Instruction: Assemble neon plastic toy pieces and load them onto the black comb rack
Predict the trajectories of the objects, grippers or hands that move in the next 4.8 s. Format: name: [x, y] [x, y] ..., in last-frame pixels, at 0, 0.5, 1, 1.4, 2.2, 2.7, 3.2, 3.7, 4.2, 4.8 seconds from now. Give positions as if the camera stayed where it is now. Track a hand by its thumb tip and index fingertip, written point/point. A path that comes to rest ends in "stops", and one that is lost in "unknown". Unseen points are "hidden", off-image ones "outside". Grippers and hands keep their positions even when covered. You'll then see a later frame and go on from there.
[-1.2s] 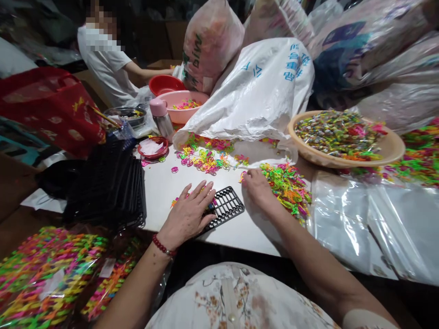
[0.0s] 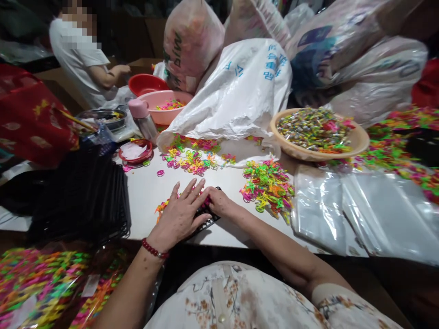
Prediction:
black comb rack: [200, 214] [212, 209] [213, 209] [212, 209] [205, 212] [206, 213] [213, 210] [214, 208] [215, 206] [211, 210]
yellow toy pieces: hidden hidden hidden [280, 183] [211, 189] [210, 196] hidden hidden hidden hidden
green toy pieces: hidden hidden hidden hidden hidden hidden hidden [239, 176] [263, 168] [219, 186]
right hand: [208, 202]/[201, 201] [288, 187]/[278, 179] [280, 185]/[268, 181] [273, 180]/[272, 182] [210, 193]/[208, 196] [214, 199]/[208, 196] [258, 182]/[262, 180] [243, 184]/[243, 186] [257, 171]/[260, 164] [214, 190]/[217, 193]

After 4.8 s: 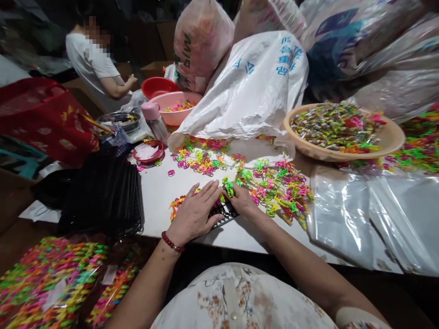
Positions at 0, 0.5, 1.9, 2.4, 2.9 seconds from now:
green toy pieces: hidden hidden [237, 177] [232, 185] [226, 192]
left hand: [222, 214]/[224, 189] [222, 214]/[224, 188] [228, 212]/[228, 183] [227, 211]/[227, 183] [230, 214]/[234, 187]
right hand: [223, 191]/[226, 194] [231, 199]/[222, 193] [236, 188]/[240, 187] [226, 191]/[228, 190] [234, 199]/[225, 196]

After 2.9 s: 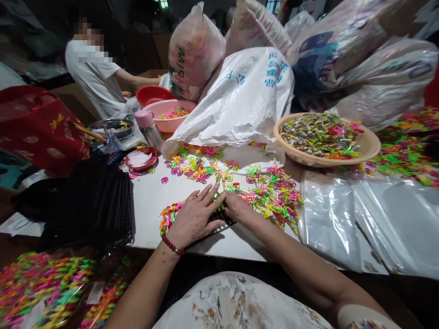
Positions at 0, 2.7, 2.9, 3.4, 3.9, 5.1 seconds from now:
yellow and green toy pieces: hidden [234, 189] [227, 195] [222, 201] hidden hidden
green and pink toy pieces: hidden hidden hidden [241, 187] [240, 189] [229, 192]
right hand: [228, 205]/[219, 203] [224, 195]/[226, 195] [225, 200]/[225, 202] [229, 202]/[223, 200] [246, 188]/[244, 190] [226, 197]/[226, 199]

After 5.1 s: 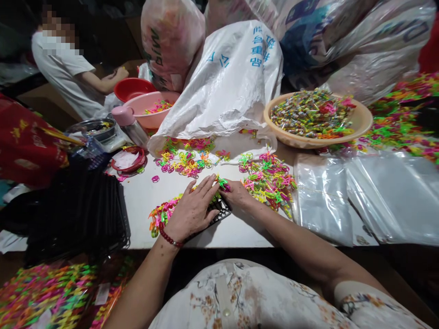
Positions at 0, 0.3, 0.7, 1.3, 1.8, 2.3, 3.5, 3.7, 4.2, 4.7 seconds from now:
black comb rack: [209, 212] [210, 212] [210, 212] [206, 205] [204, 205] [196, 205] [194, 202] [198, 202] stops
yellow toy pieces: hidden hidden hidden hidden [266, 191] [233, 199] [184, 222] [187, 226] hidden hidden
pink and green toy pieces: hidden hidden hidden hidden hidden hidden hidden hidden [253, 182] [220, 204]
left hand: [216, 209]/[221, 185] [217, 209]/[221, 182] [219, 206]/[222, 182] [221, 193]/[219, 168] [195, 207]/[192, 188] [172, 223]/[165, 203] [170, 221]/[167, 203] [173, 224]/[166, 205] [186, 236]/[188, 224] [183, 233]/[187, 220]
right hand: [218, 189]/[219, 191] [221, 193]/[216, 193] [221, 193]/[215, 190] [268, 203]/[270, 205] [263, 196]/[263, 193] [225, 208]/[227, 207] [190, 227]/[183, 229] [188, 231]/[181, 231] [257, 187]/[251, 185] [221, 210]/[215, 207]

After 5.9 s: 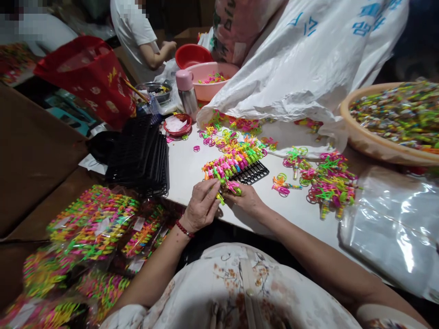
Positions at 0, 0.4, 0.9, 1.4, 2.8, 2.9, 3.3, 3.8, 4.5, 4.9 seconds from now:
pink and green toy pieces: [233, 189] [230, 193] [228, 198] [224, 196] hidden hidden hidden hidden hidden hidden
orange and pink toy pieces: [281, 184] [281, 184] [281, 184] [281, 184] [235, 186] [233, 188] [230, 195] hidden hidden hidden
green and red toy pieces: hidden hidden hidden hidden hidden hidden hidden [330, 202] [240, 183] [233, 189]
left hand: [219, 201]/[223, 184] [218, 199]/[223, 183] [220, 200]/[231, 183] [225, 196]/[231, 181] [224, 201]/[231, 186] [223, 201]/[231, 185] [226, 200]/[233, 183] [227, 200]/[237, 185] [223, 199]/[233, 180] [225, 198]/[233, 178]
right hand: [224, 194]/[222, 189] [224, 195]/[224, 198] [222, 197]/[220, 197] [222, 196]/[219, 196] [226, 190]/[225, 187] [226, 192]/[223, 189] [225, 196]/[219, 191] [319, 207]/[325, 206] [233, 190]/[231, 187] [236, 196]/[225, 187]

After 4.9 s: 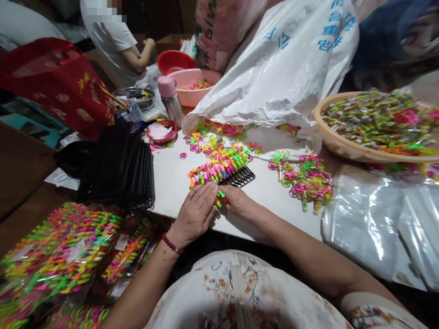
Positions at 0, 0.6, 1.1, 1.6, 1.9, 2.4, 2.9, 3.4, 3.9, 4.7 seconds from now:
pink toy pieces: hidden [305, 195] [252, 193] [223, 197] [222, 198] hidden hidden hidden hidden hidden
pink and yellow toy pieces: hidden hidden hidden hidden hidden [290, 184] [249, 193] [227, 198] hidden hidden
left hand: [212, 207]/[220, 187] [220, 205]/[225, 195] [215, 203]/[224, 192] [215, 201]/[223, 185] [225, 203]/[231, 188] [228, 201]/[233, 192] [217, 203]/[223, 193] [220, 208]/[225, 189] [225, 208]/[231, 191] [222, 205]/[233, 183]
right hand: [224, 202]/[213, 194] [299, 203]/[302, 202] [242, 198]/[242, 199] [223, 201]/[215, 196] [217, 200]/[214, 197] [292, 189]/[294, 186] [239, 197]/[239, 197] [222, 204]/[214, 197] [239, 198]/[235, 192] unknown

